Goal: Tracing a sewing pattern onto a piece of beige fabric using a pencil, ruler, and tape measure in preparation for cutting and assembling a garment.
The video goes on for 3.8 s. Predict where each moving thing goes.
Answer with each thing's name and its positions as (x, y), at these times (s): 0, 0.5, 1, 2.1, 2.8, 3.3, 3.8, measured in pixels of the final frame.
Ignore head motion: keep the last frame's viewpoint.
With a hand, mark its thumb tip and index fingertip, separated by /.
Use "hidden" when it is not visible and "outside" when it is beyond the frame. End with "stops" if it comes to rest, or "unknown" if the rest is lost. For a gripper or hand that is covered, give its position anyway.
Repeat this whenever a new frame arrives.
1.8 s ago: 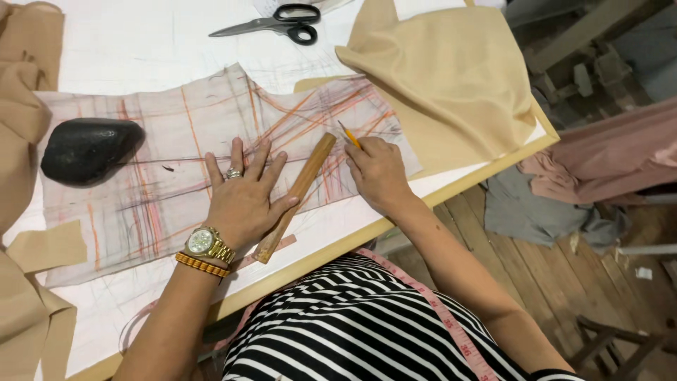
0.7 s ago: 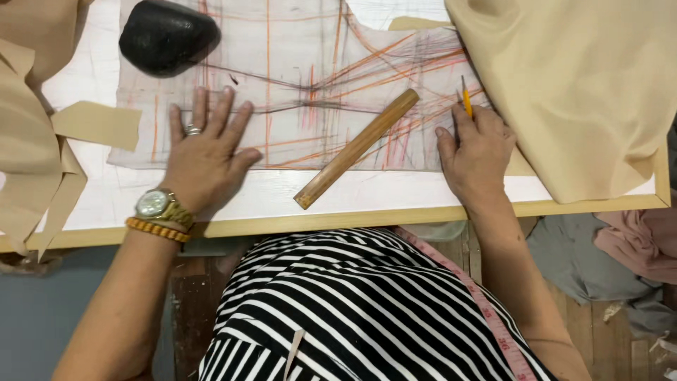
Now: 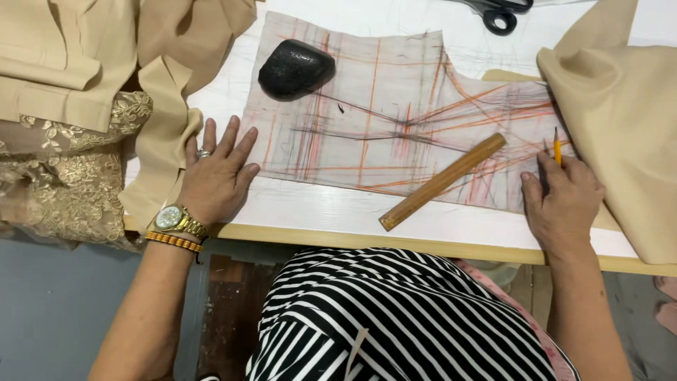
yellow pencil: (557, 150) (558, 151) (561, 152) (561, 152) (561, 152) (561, 152) (543, 140)
wooden ruler: (443, 182) (445, 182) (455, 169) (444, 144) (449, 147) stops
left hand: (256, 166)/(254, 128) (414, 209)/(417, 168) (422, 199)/(445, 165) (428, 140)/(439, 134) (425, 138)/(436, 134) (424, 138)/(437, 133) (421, 139)/(430, 135)
right hand: (527, 175)/(543, 154) (526, 174)/(543, 155) (529, 174)/(544, 156) (528, 172)/(544, 154) (529, 174)/(545, 155) (528, 175)/(544, 156) (515, 161)/(524, 144)

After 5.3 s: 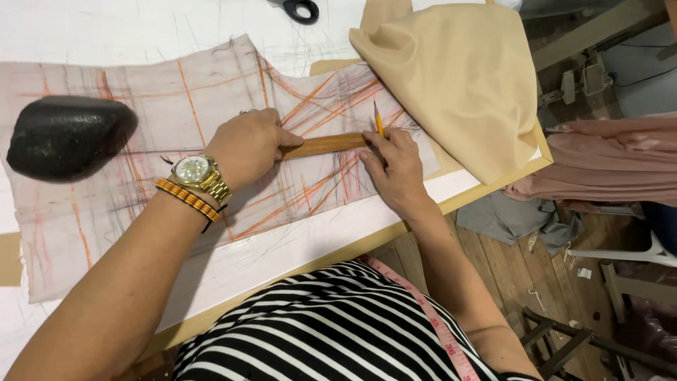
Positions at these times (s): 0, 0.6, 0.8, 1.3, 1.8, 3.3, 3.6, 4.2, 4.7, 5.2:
yellow pencil: (379, 123) (346, 182) (346, 171) (357, 127) (318, 185) (354, 154) (357, 155) (346, 156) (365, 152) (381, 158)
pale sewing pattern with orange lines: (227, 148) (235, 150) (235, 148) (237, 136) (233, 117) (226, 116) (225, 115) (225, 115) (227, 113) (234, 142)
left hand: (277, 153)/(292, 147) (276, 152)/(285, 161) (306, 165)/(283, 164) (290, 192)/(277, 166) (274, 145)/(274, 147) (272, 156)/(294, 140) (272, 158)/(294, 139) (272, 155)/(293, 136) (270, 146)/(292, 138) (293, 175)/(302, 163)
right hand: (363, 150)/(364, 132) (340, 200)/(337, 193) (341, 191)/(339, 185) (351, 149)/(347, 143) (343, 191)/(331, 179) (373, 160)/(362, 155) (374, 160)/(363, 154) (364, 160)/(352, 153) (382, 161)/(372, 152) (388, 162)/(380, 153)

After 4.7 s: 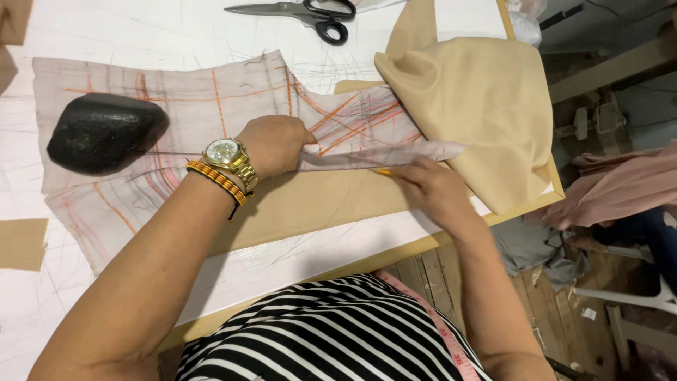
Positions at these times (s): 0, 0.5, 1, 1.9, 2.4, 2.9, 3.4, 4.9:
yellow pencil: (383, 170) (399, 178) (371, 171) (357, 172) stops
wooden ruler: hidden (316, 163) (316, 163) (316, 163) (316, 163) (316, 163) (316, 163) (208, 182)
black stone weight: (106, 133) (106, 133) (106, 133) (119, 129) (135, 125) (136, 121) (172, 83) (147, 85)
pale sewing pattern with orange lines: (254, 122) (259, 147) (262, 154) (256, 157) stops
left hand: (291, 156)/(312, 151) (312, 187)/(322, 176) (250, 220)/(256, 190) (148, 206)/(127, 150) (148, 150)/(104, 86) (147, 143)/(107, 99) (176, 109)/(154, 62) (221, 186)/(228, 174)
right hand: (398, 180)/(389, 171) (404, 182)/(398, 173) (373, 180)/(373, 164) (357, 179)/(361, 165) (355, 180)/(359, 166) stops

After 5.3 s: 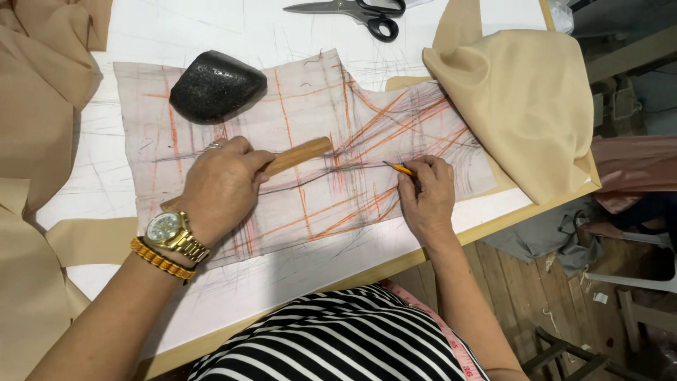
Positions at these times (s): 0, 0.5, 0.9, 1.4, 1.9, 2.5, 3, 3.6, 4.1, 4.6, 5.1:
yellow pencil: (402, 168) (402, 168) (402, 168) (401, 168) (394, 190) (369, 216) (371, 215) (370, 216) (376, 185) (336, 203) (342, 172)
wooden ruler: (254, 173) (254, 179) (255, 185) (251, 187) (251, 186) (252, 187) (250, 190) (244, 193) (241, 194) (243, 190) (237, 189)
pale sewing pattern with orange lines: (305, 153) (305, 153) (305, 153) (305, 153) (305, 153) (305, 153) (305, 150) (303, 150) (300, 144) (304, 132) (298, 131)
left hand: (265, 177)/(270, 163) (267, 183)/(272, 171) (267, 185)/(272, 175) (264, 188)/(271, 176) (265, 190)/(271, 180) (265, 189)/(271, 182) (263, 190)/(271, 182) (272, 195)/(278, 194) (296, 221)/(273, 199) (271, 182)/(270, 192) (261, 177)/(272, 188)
right hand: (402, 173)/(406, 165) (402, 173)/(407, 164) (402, 173)/(407, 164) (402, 172)/(407, 164) (385, 198)/(391, 183) (362, 221)/(362, 204) (364, 219)/(362, 206) (368, 213)/(363, 208) (379, 179)/(375, 177) (343, 202)/(338, 194) (354, 169)/(354, 166)

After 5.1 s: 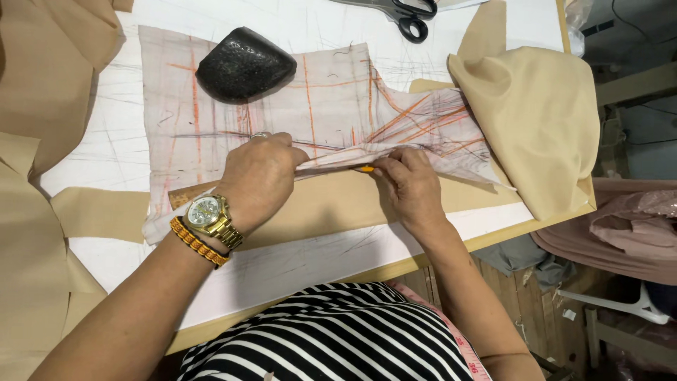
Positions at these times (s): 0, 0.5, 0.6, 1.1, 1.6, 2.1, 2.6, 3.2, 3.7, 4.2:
yellow pencil: (364, 168) (330, 176) (351, 172) (355, 173) hidden hidden hidden hidden hidden hidden
wooden ruler: (258, 174) (254, 175) (253, 175) (256, 176) (261, 181) (258, 173) (255, 174) (247, 176) (231, 172) (228, 176)
pale sewing pattern with orange lines: (320, 122) (315, 123) (314, 123) (317, 124) (323, 140) (322, 142) (321, 137) (324, 142) (330, 147) (321, 145)
left hand: (285, 164)/(293, 177) (286, 162)/(304, 178) (286, 161)/(303, 177) (292, 159)/(304, 174) (306, 213)/(303, 194) (264, 180)/(265, 175) (261, 180)/(263, 179) (250, 168)/(254, 186) (236, 160)/(241, 179) (229, 162)/(229, 179)
right hand: (376, 167)/(376, 164) (335, 176)/(341, 174) (358, 171)/(361, 169) (359, 173)/(363, 171) (368, 218)/(367, 208) (367, 214)/(366, 207) (340, 202)/(340, 196) (345, 211)/(347, 212) (366, 216)/(363, 225) (332, 203)/(333, 204)

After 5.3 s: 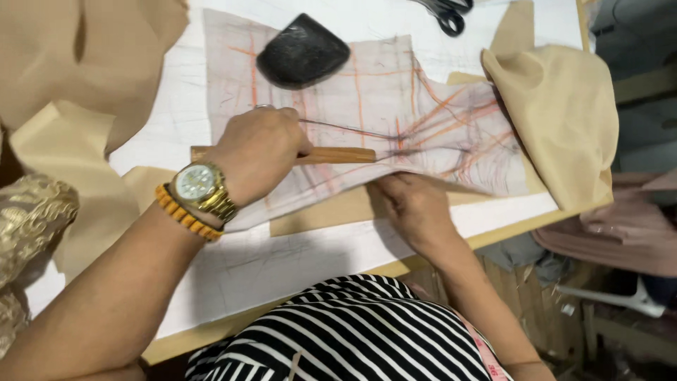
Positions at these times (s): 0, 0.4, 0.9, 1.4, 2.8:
yellow pencil: hidden (460, 213) (431, 220) (441, 220) (511, 116)
wooden ruler: (286, 155) (284, 159) (329, 151) (376, 165) (391, 167)
pale sewing pattern with orange lines: (362, 127) (364, 139) (364, 139) (364, 139) (379, 117)
left hand: (304, 139)/(298, 150) (304, 168)/(298, 163) (324, 164)/(328, 139) (378, 174)/(380, 134) (391, 180)/(397, 136)
right hand: (378, 193)/(375, 182) (464, 222)/(463, 214) (440, 220)/(432, 200) (440, 216)/(439, 203) (495, 151)/(505, 117)

